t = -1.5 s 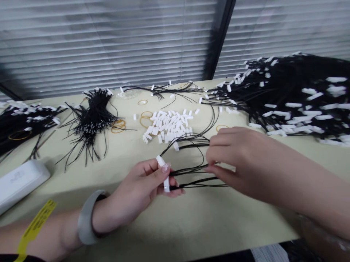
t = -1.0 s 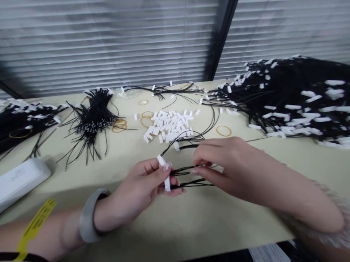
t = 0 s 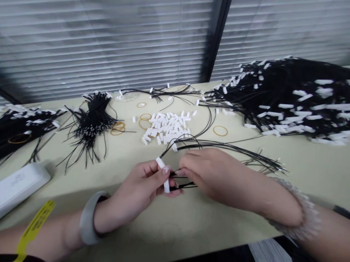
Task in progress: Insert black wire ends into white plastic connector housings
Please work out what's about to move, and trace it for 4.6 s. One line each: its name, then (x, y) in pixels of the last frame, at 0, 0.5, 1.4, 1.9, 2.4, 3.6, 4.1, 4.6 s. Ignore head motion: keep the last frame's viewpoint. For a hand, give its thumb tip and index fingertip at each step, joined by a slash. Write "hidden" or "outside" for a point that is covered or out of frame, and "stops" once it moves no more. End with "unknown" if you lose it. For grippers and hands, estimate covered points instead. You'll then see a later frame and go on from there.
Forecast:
black wire harness with white connectors: (174, 172) (176, 172) (187, 180) (183, 186) (183, 187) (181, 170) (178, 161) (176, 159)
left hand: (173, 168)/(174, 179) (176, 169)/(176, 177) (177, 178)/(177, 185) (181, 183)/(179, 194) (181, 184)/(181, 197) (170, 167)/(171, 176) (168, 161)/(166, 170) (166, 161)/(165, 168)
right hand: (188, 169)/(193, 177) (196, 164)/(194, 174) (219, 130)/(214, 124) (184, 163)/(185, 170) (184, 166)/(183, 173) (203, 149)/(226, 162) (205, 168)/(215, 175) (189, 165)/(192, 173)

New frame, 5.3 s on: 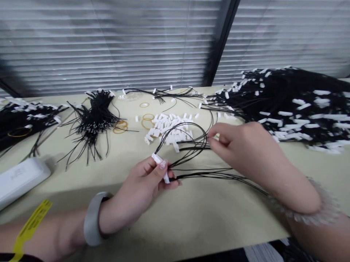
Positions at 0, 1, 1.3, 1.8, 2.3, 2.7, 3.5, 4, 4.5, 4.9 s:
black wire harness with white connectors: (182, 160) (185, 187) (185, 189) (186, 190) (186, 194) (185, 196) (180, 165) (183, 166) (186, 180) (184, 182)
left hand: (171, 161)/(170, 171) (182, 178)/(178, 192) (183, 180)/(178, 193) (183, 182)/(180, 195) (182, 185)/(180, 204) (184, 186)/(181, 205) (172, 161)/(170, 172) (172, 163)/(171, 174) (180, 175)/(177, 185) (181, 176)/(177, 187)
right hand: (214, 139)/(213, 142) (191, 163)/(191, 171) (189, 166)/(192, 174) (191, 166)/(195, 176) (187, 171)/(186, 181) (185, 174)/(185, 184) (198, 161)/(202, 166) (264, 105)/(257, 82) (194, 156)/(195, 164) (193, 158)/(190, 165)

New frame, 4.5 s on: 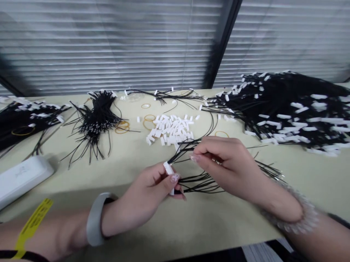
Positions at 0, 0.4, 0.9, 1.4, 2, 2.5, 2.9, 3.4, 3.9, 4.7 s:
black wire harness with white connectors: (187, 178) (186, 181) (185, 191) (185, 189) (177, 165) (177, 163) (178, 162) (184, 176) (185, 177) (186, 179)
left hand: (181, 174)/(179, 183) (182, 175)/(179, 186) (182, 181)/(177, 194) (182, 178)/(177, 191) (166, 164)/(167, 174) (166, 164)/(167, 174) (166, 161)/(167, 172) (176, 176)/(178, 181) (175, 179)/(179, 185) (178, 179)/(180, 185)
right hand: (195, 155)/(197, 164) (194, 158)/(191, 164) (198, 162)/(192, 171) (194, 162)/(191, 166) (184, 179)/(183, 183) unknown

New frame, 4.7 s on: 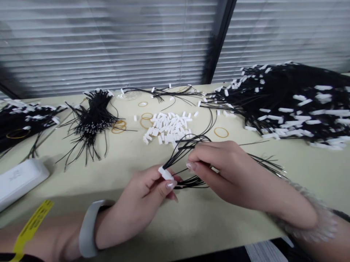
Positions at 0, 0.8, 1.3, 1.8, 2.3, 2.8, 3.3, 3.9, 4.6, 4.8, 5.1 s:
black wire harness with white connectors: (183, 180) (181, 187) (188, 175) (177, 158) (177, 161) (175, 163) (175, 163) (175, 165) (174, 163) (177, 162) (179, 158)
left hand: (174, 179)/(177, 186) (177, 182)/(177, 191) (177, 175)/(174, 181) (166, 158)/(168, 165) (168, 161)/(169, 168) (169, 163)/(171, 170) (169, 164)/(171, 172) (171, 165)/(171, 174) (168, 162)/(169, 173) (168, 161)/(169, 170) (166, 160)/(167, 166)
right hand: (193, 165)/(198, 174) (182, 174)/(185, 184) (208, 143)/(203, 143) (192, 171)/(199, 176) (189, 170)/(197, 181) (182, 176)/(180, 186) (180, 176)/(184, 187) (182, 180)/(184, 189) (189, 171)/(191, 178) (201, 157)/(199, 163) (227, 123)/(222, 124)

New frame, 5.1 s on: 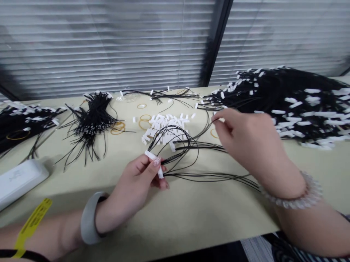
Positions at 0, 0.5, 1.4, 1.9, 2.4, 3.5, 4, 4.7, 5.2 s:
black wire harness with white connectors: (176, 157) (181, 169) (176, 176) (176, 182) (177, 158) (183, 159) (187, 161) (189, 164) (184, 156)
left hand: (163, 159)/(164, 165) (169, 169)/(172, 174) (172, 177)/(173, 189) (172, 180)/(172, 195) (162, 161)/(163, 167) (165, 165)/(167, 165) (168, 164)/(168, 168) (169, 165)/(170, 171) (166, 161)/(164, 162)
right hand: (221, 124)/(217, 125) (201, 136)/(196, 115) (188, 172)/(190, 183) (185, 176)/(185, 184) (202, 153)/(207, 162) (180, 184)/(171, 185) (166, 176)/(171, 194) (178, 185)/(178, 191) (226, 110)/(216, 103)

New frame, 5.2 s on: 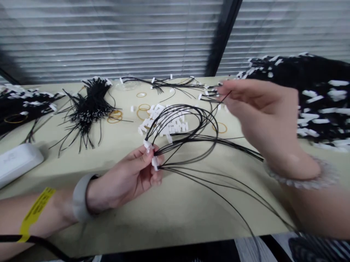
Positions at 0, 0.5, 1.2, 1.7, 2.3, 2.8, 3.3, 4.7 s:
black wire harness with white connectors: (178, 149) (171, 160) (174, 166) (174, 175) (177, 161) (174, 152) (172, 149) (166, 145)
left hand: (158, 153)/(156, 155) (164, 158)/(163, 162) (162, 163)/(165, 169) (167, 169)/(169, 181) (160, 158)/(163, 164) (156, 151)/(157, 157) (154, 149)/(156, 154) (151, 146)/(154, 152)
right hand: (230, 100)/(220, 91) (188, 155)/(186, 160) (190, 155)/(189, 164) (183, 160)/(183, 169) (193, 148)/(188, 150) (216, 130)/(214, 126) (198, 166)/(208, 176) (228, 121)/(239, 58)

